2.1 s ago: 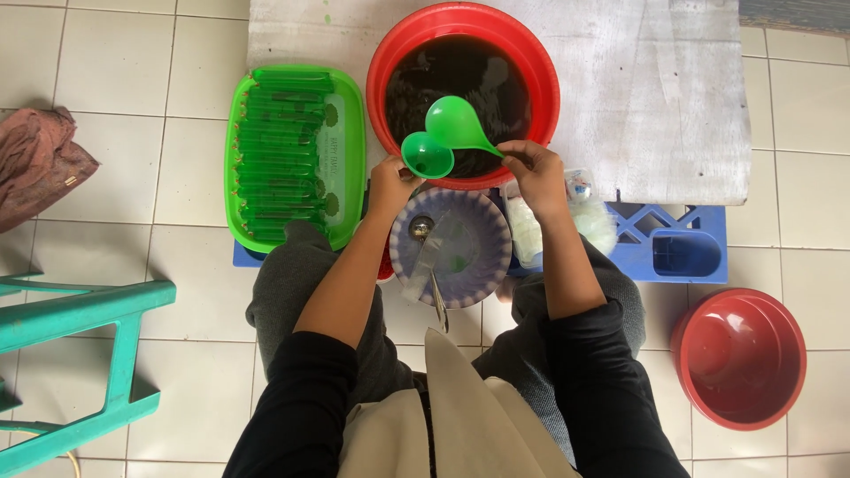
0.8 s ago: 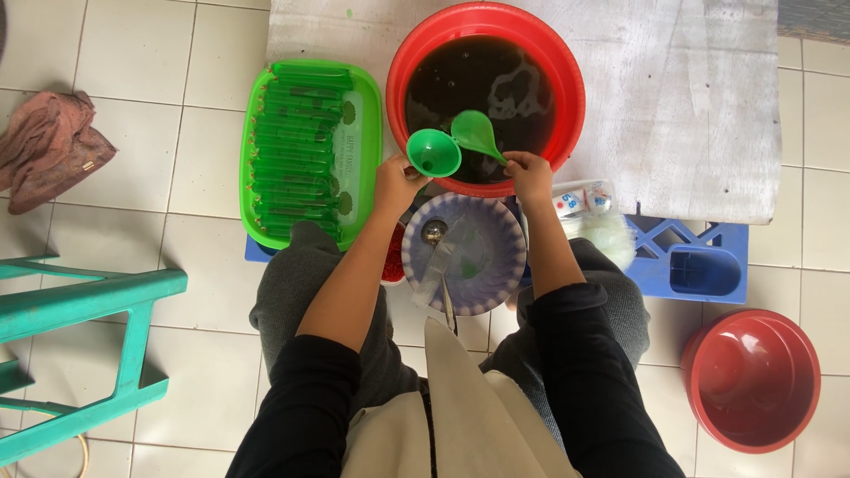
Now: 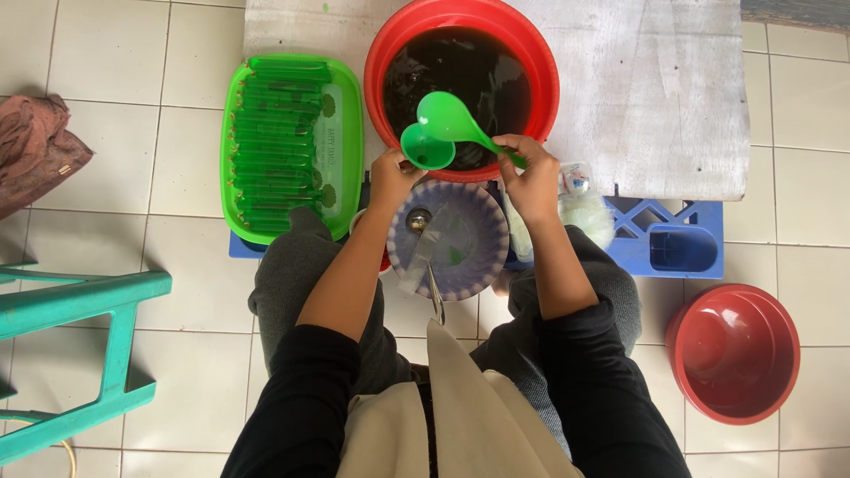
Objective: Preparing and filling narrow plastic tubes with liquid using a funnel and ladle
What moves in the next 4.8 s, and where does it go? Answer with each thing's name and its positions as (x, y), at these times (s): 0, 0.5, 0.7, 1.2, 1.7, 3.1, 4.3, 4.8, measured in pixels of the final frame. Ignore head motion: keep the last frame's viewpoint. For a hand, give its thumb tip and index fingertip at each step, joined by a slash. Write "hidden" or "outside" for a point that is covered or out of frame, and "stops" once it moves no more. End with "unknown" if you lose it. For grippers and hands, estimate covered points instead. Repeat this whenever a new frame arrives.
green plastic funnel: (426, 147) (423, 141) (422, 137) (418, 136) (422, 141) (409, 132) (432, 162) (448, 180)
green plastic ladle: (454, 121) (465, 130) (462, 145) (451, 115) (456, 109) (484, 100) (455, 238) (456, 247)
left hand: (426, 167)/(421, 160) (425, 165)/(419, 154) (423, 163)/(418, 153) (420, 161)/(416, 152) (423, 164)/(417, 155) (414, 157)/(408, 145) (425, 164)/(422, 158) (431, 179)/(426, 179)
right hand: (501, 156)/(494, 142) (495, 153)/(489, 148) (488, 162)/(481, 158) (483, 146)/(477, 135) (500, 146)/(493, 133) (510, 151)/(507, 137) (458, 257)/(457, 247) (457, 209)/(458, 200)

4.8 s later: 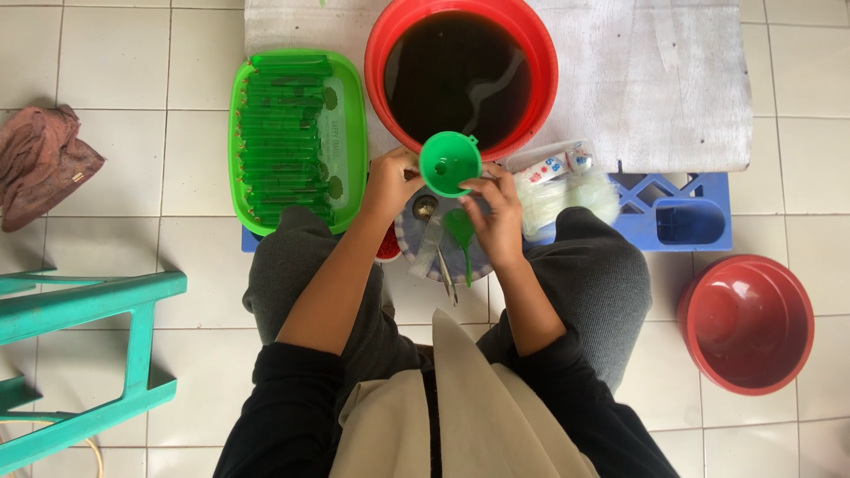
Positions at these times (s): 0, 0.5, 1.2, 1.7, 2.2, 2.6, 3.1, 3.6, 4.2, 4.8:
green plastic funnel: (450, 163) (466, 224) (469, 184) stops
narrow plastic tube of green liquid: hidden (408, 175) (441, 161) (450, 156) (440, 155) (441, 160) (439, 155) (421, 156) (424, 164) (440, 178)
left hand: (434, 168)/(429, 168) (413, 162)/(415, 154) (437, 150)/(439, 146) (450, 149)/(446, 123) (444, 136)/(447, 134) (452, 139)/(454, 132) (450, 131)/(453, 131) (427, 106)/(426, 104) (429, 94)/(424, 93) (443, 111)/(440, 109)
right hand: (461, 195)/(462, 186) (480, 229)/(483, 223) (437, 172)/(438, 151) (460, 141)/(461, 141) (447, 139)/(449, 136) (449, 139)/(471, 133) (452, 183)/(455, 149) (414, 200)/(417, 181) (428, 174)/(412, 173) (446, 157)/(429, 182)

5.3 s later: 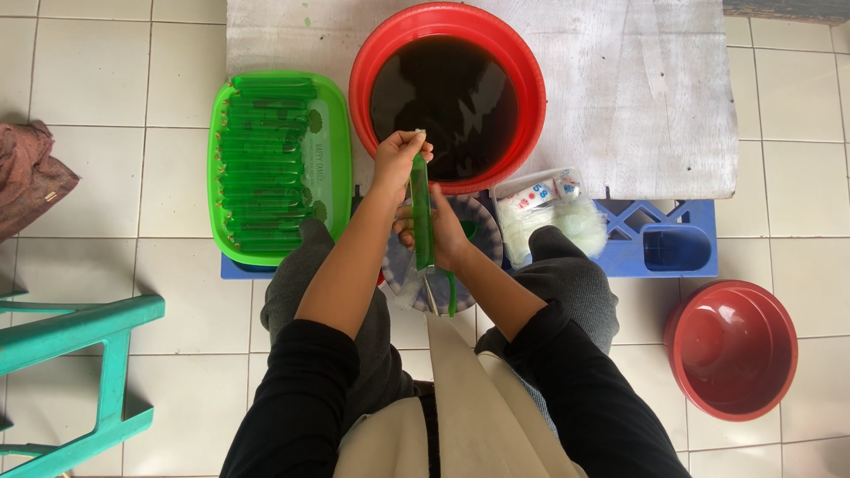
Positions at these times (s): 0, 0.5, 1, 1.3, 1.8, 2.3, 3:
right hand: (433, 181)/(397, 214) (425, 175)/(390, 205) (415, 182)/(392, 196) (405, 202)/(424, 194) (401, 199)/(410, 211) (406, 192)/(405, 214) (406, 190)/(412, 195)

